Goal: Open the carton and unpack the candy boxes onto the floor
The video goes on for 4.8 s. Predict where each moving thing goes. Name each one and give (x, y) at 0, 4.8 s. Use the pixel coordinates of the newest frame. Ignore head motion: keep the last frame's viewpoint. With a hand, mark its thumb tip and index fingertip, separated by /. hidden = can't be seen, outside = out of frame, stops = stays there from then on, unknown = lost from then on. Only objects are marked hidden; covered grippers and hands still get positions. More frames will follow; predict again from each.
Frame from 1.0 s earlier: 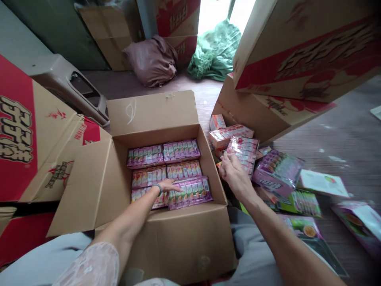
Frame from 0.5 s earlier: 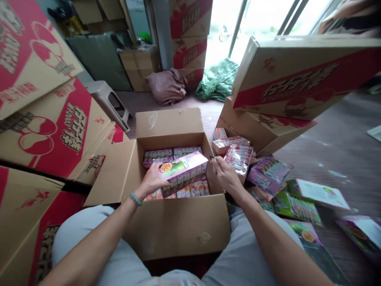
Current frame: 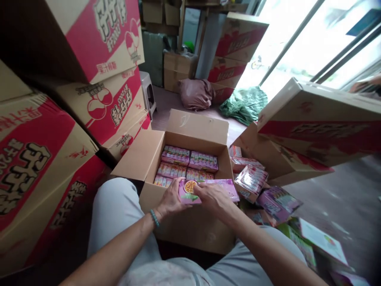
right hand: (200, 194)/(198, 195) (232, 168)/(232, 168)

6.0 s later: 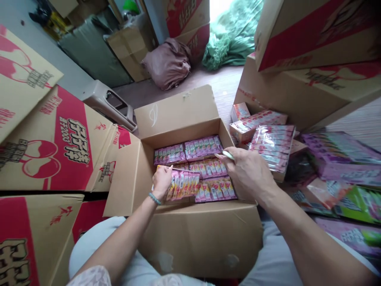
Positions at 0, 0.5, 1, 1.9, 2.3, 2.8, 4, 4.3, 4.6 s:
pink and yellow grapefruit candy box: (177, 184) (193, 173) (178, 194) (185, 183) outside outside (163, 277) (159, 274) (173, 254)
pale green utility knife: (228, 155) (234, 154) (246, 159) (246, 160) hidden hidden hidden hidden hidden
left hand: (172, 167)/(171, 174) (198, 167)/(180, 156) (183, 180)/(176, 171) (178, 169)/(165, 161) (176, 249)/(154, 212) (181, 280)/(154, 232) (173, 271)/(157, 252) (168, 273)/(145, 253) (171, 271)/(147, 246)
right hand: (221, 156)/(226, 158) (228, 155)/(231, 154) (234, 159)/(233, 161) (236, 159)/(238, 148) (219, 215)/(222, 219) (182, 252)/(183, 246) (175, 266)/(179, 263) (247, 226)/(243, 227) (230, 241)/(223, 242)

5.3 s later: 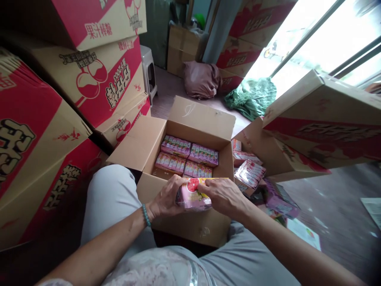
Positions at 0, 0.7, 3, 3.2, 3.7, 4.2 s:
pink and yellow grapefruit candy box: (195, 194) (194, 190) (275, 188) stops
pale green utility knife: hidden (245, 185) (317, 239) (300, 230) (268, 215) (265, 219)
left hand: (191, 207)/(190, 182) (187, 202)/(182, 174) unknown
right hand: (207, 192)/(202, 192) (242, 187)/(241, 192) (334, 237)/(313, 225) (319, 229)/(301, 219) (289, 213)/(272, 212) (283, 215)/(268, 216)

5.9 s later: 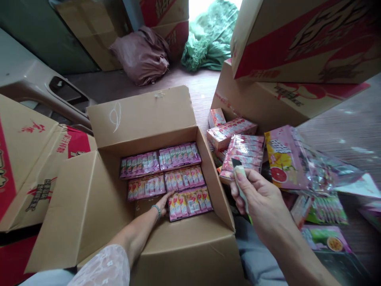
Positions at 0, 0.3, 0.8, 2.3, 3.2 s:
pink and yellow grapefruit candy box: (190, 203) (189, 207) outside outside outside
pale green utility knife: (241, 180) (231, 177) hidden hidden hidden
left hand: (179, 191)/(179, 199) (181, 199)/(177, 199) outside/(123, 277) outside outside
right hand: (234, 170)/(232, 181) (227, 171)/(222, 178) outside outside outside

